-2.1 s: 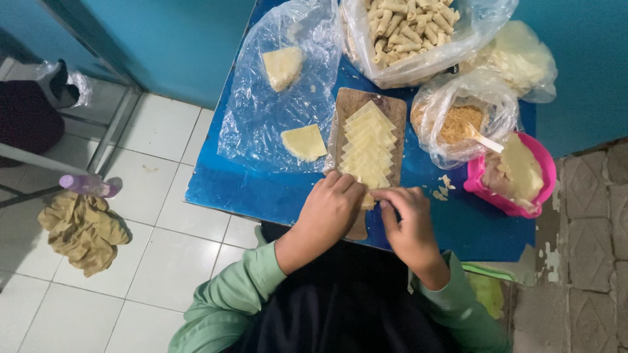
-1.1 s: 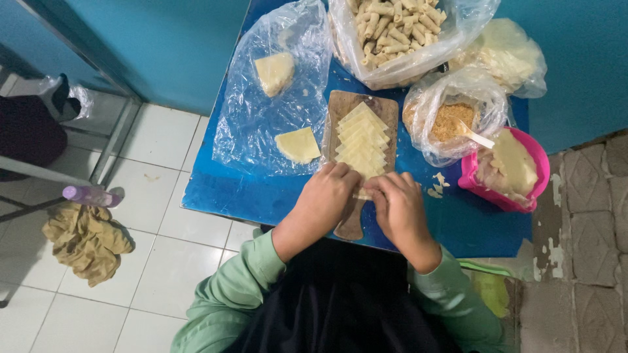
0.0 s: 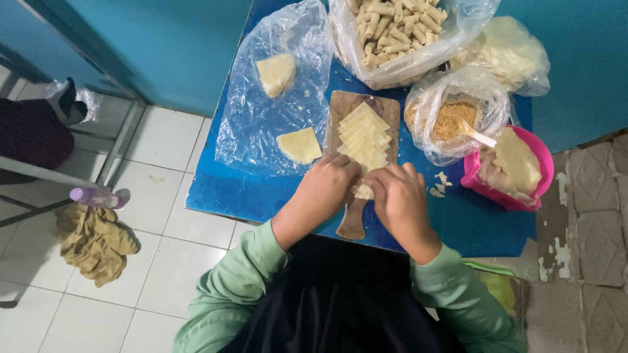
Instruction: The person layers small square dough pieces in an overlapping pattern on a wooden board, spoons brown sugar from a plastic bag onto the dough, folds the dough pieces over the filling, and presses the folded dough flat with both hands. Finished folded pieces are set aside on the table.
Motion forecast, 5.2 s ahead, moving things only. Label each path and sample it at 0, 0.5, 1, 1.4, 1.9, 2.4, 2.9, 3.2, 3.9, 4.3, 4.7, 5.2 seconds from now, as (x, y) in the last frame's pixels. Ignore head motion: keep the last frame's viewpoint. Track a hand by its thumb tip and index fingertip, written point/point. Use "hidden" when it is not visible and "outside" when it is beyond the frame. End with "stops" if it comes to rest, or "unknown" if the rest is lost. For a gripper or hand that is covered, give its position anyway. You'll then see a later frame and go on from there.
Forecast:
white plastic spoon: (477, 135) (477, 135) (477, 135) (477, 135) (477, 135) (475, 125) (480, 129) (405, 171) (396, 171) (469, 129) stops
thin dough wrapper: (362, 187) (360, 186) (358, 171) (353, 166) (393, 111) hidden hidden hidden hidden hidden hidden hidden
left hand: (349, 189)/(353, 179) (347, 189)/(351, 179) (349, 184)/(351, 165) (351, 186)/(350, 163) (379, 109)/(380, 105) (376, 138)/(385, 114) (339, 185)/(333, 179) (341, 187)/(335, 178) (350, 182)/(343, 178) (358, 178)/(357, 167) (358, 179)/(359, 168) (361, 184)/(364, 169)
right hand: (370, 179)/(368, 179) (366, 178)/(366, 177) (369, 179)/(365, 166) (383, 159)/(381, 153) (465, 142)/(482, 130) (477, 125)/(478, 120) (512, 129)/(506, 126) (436, 170)/(425, 167) (421, 194)/(417, 187) (482, 136)/(484, 122) (378, 191)/(389, 184) (386, 183)/(392, 173)

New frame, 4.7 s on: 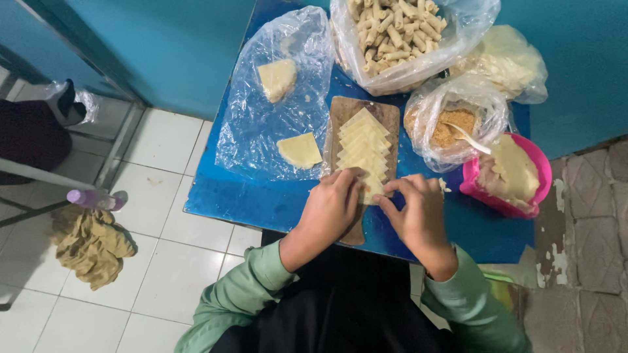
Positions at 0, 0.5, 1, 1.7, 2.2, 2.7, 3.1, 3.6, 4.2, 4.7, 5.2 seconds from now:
thin dough wrapper: (370, 192) (370, 189) (366, 195) (362, 189) (362, 191) (362, 188) (360, 188) (360, 182) (357, 167) stops
left hand: (357, 184)/(359, 173) (360, 189)/(364, 175) (355, 203)/(360, 189) (358, 187)/(354, 181) (357, 190)/(356, 184) (353, 181)/(354, 180) (351, 187)/(353, 181) (352, 181)/(351, 174) (352, 174)/(350, 157) (354, 176)/(350, 160) (353, 177)/(350, 166)
right hand: (377, 196)/(388, 190) (385, 188)/(391, 179) (370, 205)/(374, 191) (368, 187)/(373, 188) (372, 198)/(367, 188) (369, 184)/(371, 179) (364, 185)/(366, 179) (367, 178)/(367, 173) (371, 172)/(363, 161) (376, 155)/(373, 148) (375, 157)/(382, 150)

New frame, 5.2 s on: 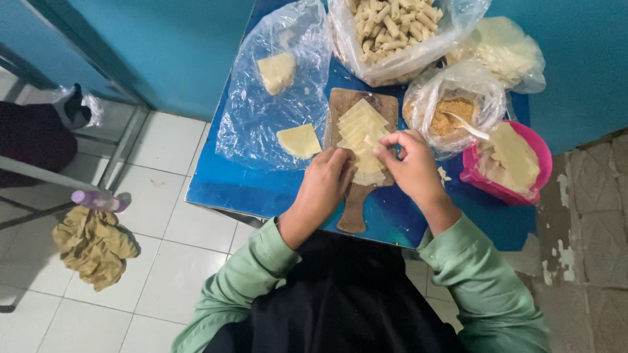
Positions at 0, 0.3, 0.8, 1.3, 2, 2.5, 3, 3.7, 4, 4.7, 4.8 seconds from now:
white plastic spoon: (468, 126) (468, 126) (468, 128) (471, 121) (468, 125) (436, 143) (378, 166) (460, 128) stops
left hand: (354, 170)/(350, 159) (359, 170)/(361, 145) (389, 41)/(391, 35) (361, 128)/(359, 117) (348, 174)/(345, 166) (352, 174)/(347, 167) (349, 171)/(340, 167) (350, 174)/(345, 165) (349, 171)/(349, 160) (355, 181)/(352, 161) (361, 175)/(358, 161)
right hand: (375, 151)/(382, 144) (375, 167)/(376, 158) (473, 139)/(488, 128) (464, 123)/(467, 120) (482, 122)/(476, 120) (467, 140)/(462, 135) (388, 188)/(389, 176) (458, 142)/(470, 122) (380, 182)/(389, 175) (374, 180)/(383, 161) (377, 179)/(384, 159)

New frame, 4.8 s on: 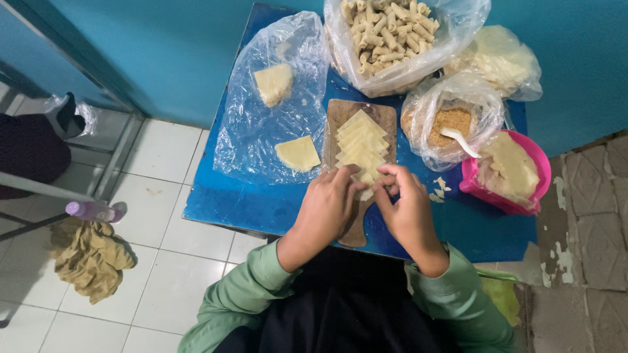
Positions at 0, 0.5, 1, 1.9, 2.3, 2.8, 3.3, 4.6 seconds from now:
thin dough wrapper: (365, 188) (362, 188) (359, 186) (359, 181) (356, 178) (355, 177) (357, 173) hidden
left hand: (360, 185)/(357, 171) (351, 196)/(358, 182) (352, 198)/(351, 186) (346, 182)/(344, 176) (340, 181)/(348, 173) (346, 183)/(349, 175) (348, 173)/(346, 167) (348, 171)/(342, 160)
right hand: (377, 187)/(383, 168) (364, 192)/(368, 170) (367, 182)/(366, 183) (362, 176)/(362, 175) (363, 177)/(359, 175) (362, 182)/(360, 179) (361, 174)/(361, 171) (439, 69)/(457, 36)

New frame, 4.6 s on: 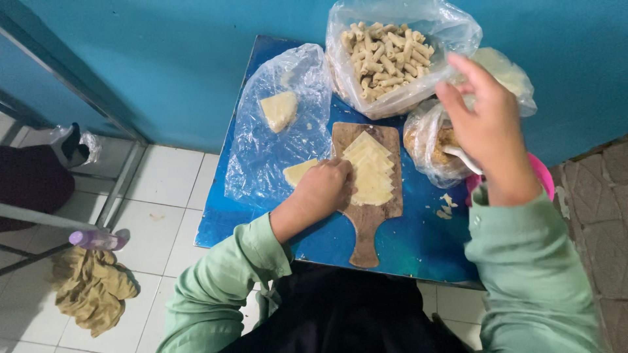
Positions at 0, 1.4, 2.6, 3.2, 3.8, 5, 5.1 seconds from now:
white plastic spoon: (462, 157) (479, 140) (392, 185) (405, 179) (472, 152) stops
left hand: (353, 190)/(346, 179) (355, 195)/(349, 181) (354, 186)/(356, 174) (360, 185)/(360, 175) (364, 184)/(370, 168) (360, 202)/(367, 192) (365, 203)/(366, 191)
right hand: (438, 90)/(453, 60) (504, 134)/(497, 132) (411, 183)/(406, 180) (434, 173)/(423, 173) (462, 153)/(476, 137) (379, 209)/(378, 193) (377, 206)/(376, 195)

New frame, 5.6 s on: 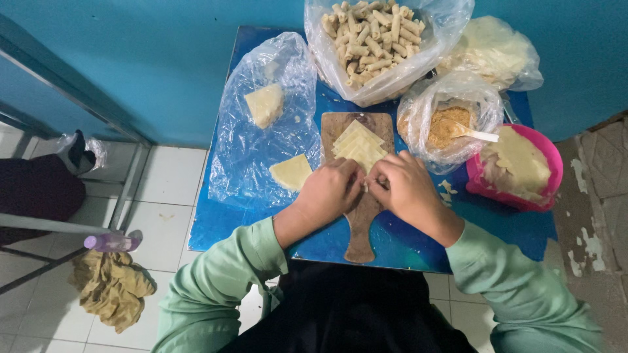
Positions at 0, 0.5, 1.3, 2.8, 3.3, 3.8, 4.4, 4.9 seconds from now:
white plastic spoon: (474, 133) (474, 133) (474, 133) hidden (475, 133) (474, 125) (405, 157) (377, 169)
left hand: (360, 181)/(355, 176) (359, 184)/(356, 178) (353, 175)/(353, 169) (350, 170)/(344, 155) (351, 169)/(345, 158) (350, 171)/(340, 161) (346, 178)/(332, 172) (343, 177)/(336, 173)
right hand: (370, 184)/(374, 178) (367, 181)/(370, 179) (368, 173)/(366, 170) (407, 79)/(399, 63) (464, 143)/(482, 123) (487, 117)/(482, 116) (430, 152)/(421, 149) (397, 183)/(393, 172)

